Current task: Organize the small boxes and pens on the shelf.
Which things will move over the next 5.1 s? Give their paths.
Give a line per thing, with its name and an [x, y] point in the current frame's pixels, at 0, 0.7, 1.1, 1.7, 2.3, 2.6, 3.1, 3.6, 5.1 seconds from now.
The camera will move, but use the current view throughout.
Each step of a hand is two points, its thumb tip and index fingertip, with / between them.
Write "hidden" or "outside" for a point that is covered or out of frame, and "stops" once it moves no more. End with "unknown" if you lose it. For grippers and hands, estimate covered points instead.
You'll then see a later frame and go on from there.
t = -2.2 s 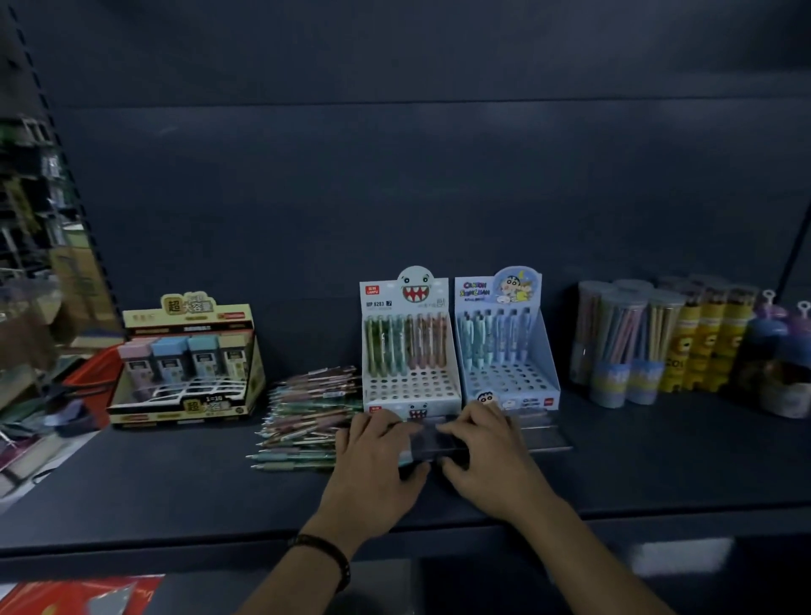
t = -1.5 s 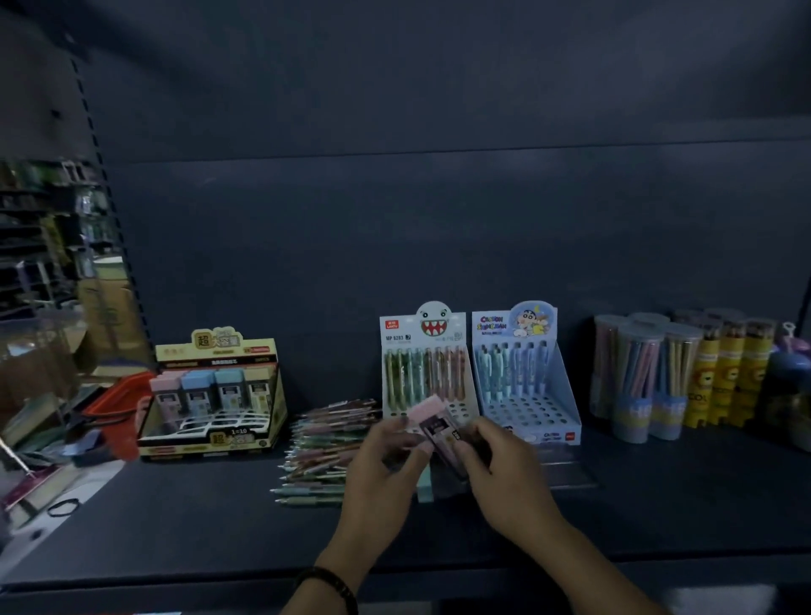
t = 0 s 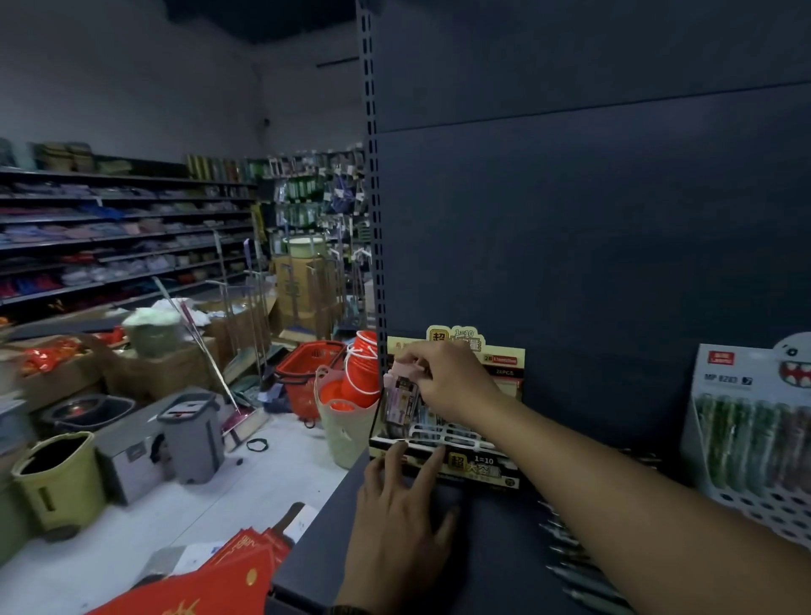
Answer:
yellow-capped pencil lead box: hidden hidden hidden hidden outside outside outside outside [502, 401]
left hand: [454, 505]/[439, 434] [454, 504]/[438, 434] [454, 508]/[438, 436] [447, 509]/[437, 460] outside outside outside outside [544, 495]/[529, 433]
right hand: [419, 372]/[399, 362] [404, 386]/[392, 379] [409, 382]/[404, 381] [490, 403]/[492, 398] outside outside outside outside [516, 369]/[509, 363]

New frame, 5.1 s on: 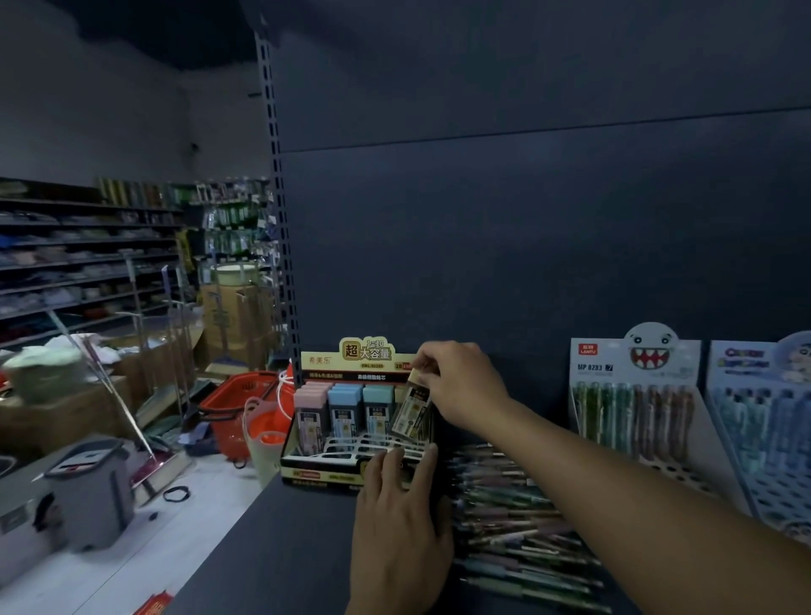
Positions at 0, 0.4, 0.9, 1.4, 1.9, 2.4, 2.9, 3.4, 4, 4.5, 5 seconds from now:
yellow-capped pencil lead box: outside outside outside outside outside outside outside outside [640, 503] [453, 422] [409, 412]
left hand: [445, 489]/[432, 431] [425, 491]/[431, 436] [424, 505]/[438, 442] [429, 498]/[430, 457] [781, 592]/[782, 564] outside outside outside [603, 478]/[628, 494] [422, 479]/[406, 446] [424, 503]/[398, 445]
right hand: [420, 372]/[413, 367] [421, 372]/[409, 371] [416, 394]/[400, 391] [489, 408]/[477, 401] outside outside outside outside [651, 471]/[645, 437] [464, 383]/[454, 374] [424, 388]/[419, 386]

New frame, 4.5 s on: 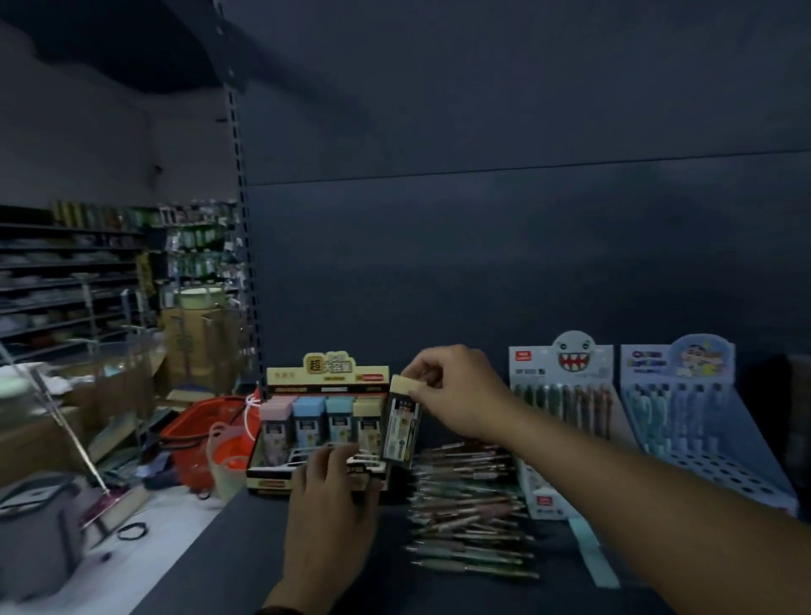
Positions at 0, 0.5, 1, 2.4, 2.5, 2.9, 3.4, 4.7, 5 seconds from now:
yellow-capped pencil lead box: [402, 421] [367, 417] [363, 423] [369, 434] stops
teal-capped pencil lead box: [621, 571] hidden hidden [631, 566] [634, 571] [627, 555] [586, 490] [337, 405] [335, 414]
left hand: [378, 476]/[364, 448] [381, 500]/[358, 449] [381, 501]/[358, 454] [638, 591]/[614, 546] [636, 595]/[610, 550] [601, 566]/[599, 549] [597, 501]/[602, 519] [367, 506]/[362, 451] [366, 505]/[360, 449]
right hand: [412, 387]/[404, 379] [381, 395]/[376, 393] [377, 398]/[359, 400] [670, 598]/[661, 558] [671, 598]/[668, 564] [678, 566]/[671, 568] [629, 508]/[630, 519] [344, 381]/[337, 376] [338, 389]/[331, 383]

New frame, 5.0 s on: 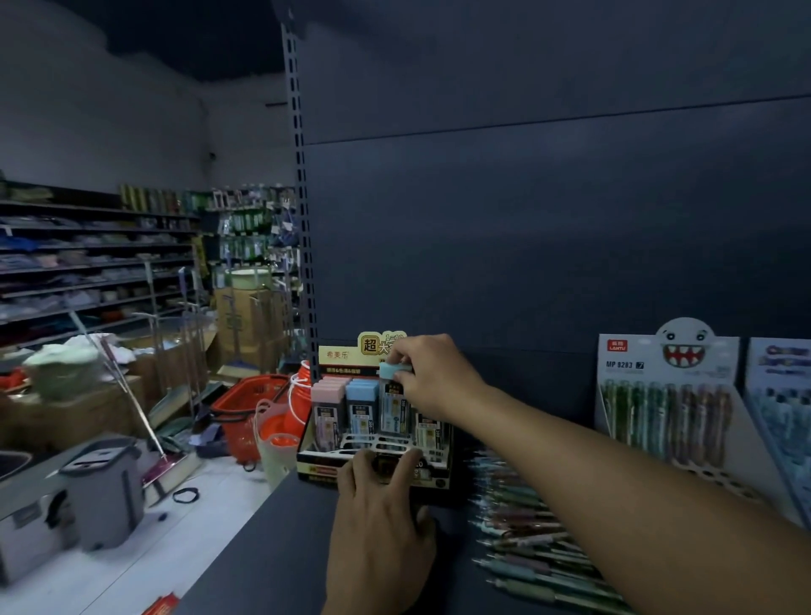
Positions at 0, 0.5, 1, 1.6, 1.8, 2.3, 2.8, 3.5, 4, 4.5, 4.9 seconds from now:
teal-capped pencil lead box: hidden hidden hidden [750, 582] [750, 582] [775, 603] [786, 563] [561, 511] [429, 418] [391, 396] [394, 403]
left hand: [430, 504]/[423, 441] [426, 508]/[428, 446] [424, 510]/[428, 446] [629, 536]/[637, 522] [772, 613]/[770, 588] outside/[756, 610] [738, 605]/[726, 577] [546, 514]/[544, 496] [419, 498]/[419, 454] [407, 492]/[420, 443] [405, 493]/[421, 440]
right hand: [398, 373]/[390, 365] [405, 374]/[390, 369] [401, 382]/[392, 377] [731, 512]/[730, 515] [796, 598]/[797, 575] [786, 613]/[773, 567] outside [578, 471]/[573, 446] [440, 379]/[428, 371] [404, 365]/[393, 358] [405, 368]/[393, 365]

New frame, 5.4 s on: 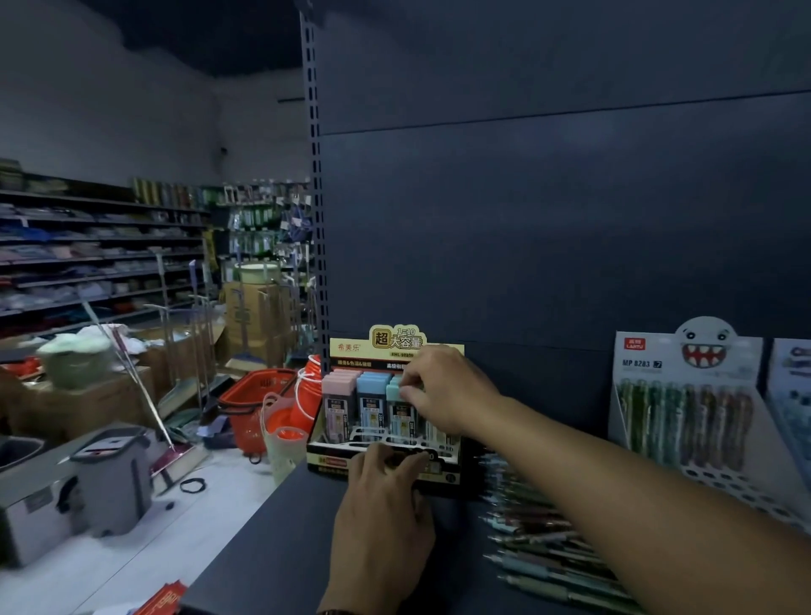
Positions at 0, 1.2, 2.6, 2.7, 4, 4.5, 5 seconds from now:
green mechanical pencil: [570, 595] [603, 606] [675, 419] [673, 422] [639, 427] stops
pink-brown mechanical pencil: hidden hidden hidden hidden hidden [607, 533] [619, 484]
left hand: [417, 488]/[433, 438] [579, 607]/[583, 596] [734, 597]/[703, 495] [727, 598]/[699, 503] [623, 529]/[639, 488] [569, 546]/[577, 527] [576, 507]/[541, 463]
right hand: [401, 386]/[402, 382] [664, 606]/outside [679, 390]/[682, 359] [674, 393]/[676, 362] [677, 420]/[662, 382] [651, 531]/[632, 508] [670, 504]/[673, 513]

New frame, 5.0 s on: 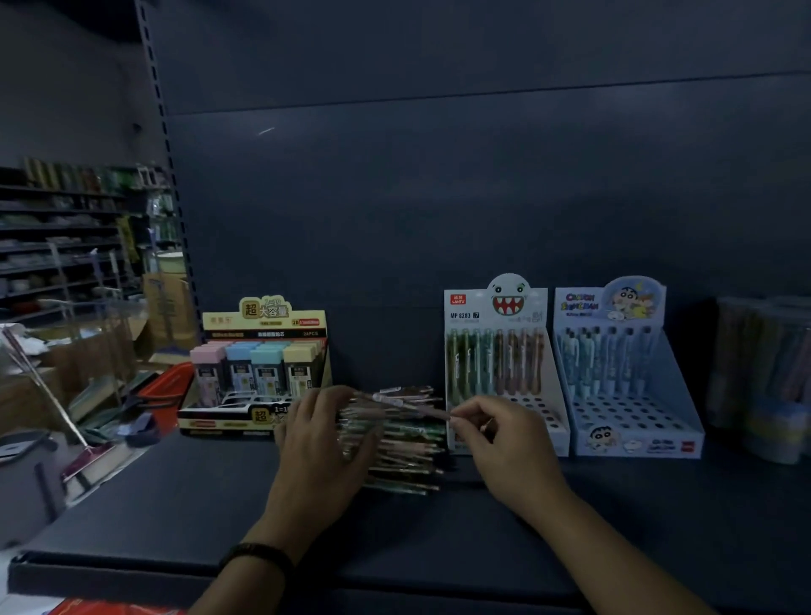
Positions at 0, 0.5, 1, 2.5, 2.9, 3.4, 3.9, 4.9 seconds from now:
pink-brown mechanical pencil: [412, 406] [452, 346] [515, 349] [512, 358] [506, 367] [507, 364] [508, 362] hidden
pale pink mechanical pencil: hidden hidden hidden hidden hidden hidden [403, 413] [465, 339]
left hand: [378, 427]/[357, 398] [457, 372]/[469, 386] [506, 368]/[522, 390] [494, 442]/[515, 431] [494, 441]/[516, 431] [461, 433]/[476, 415] [378, 444]/[390, 430] [444, 344]/[433, 336]
right hand: [453, 418]/[453, 424] [472, 391]/[473, 411] [521, 317]/[514, 298] [511, 333]/[508, 315] [518, 344]/[499, 328] [487, 366]/[477, 356] [450, 418]/[445, 422] [494, 360]/[488, 358]

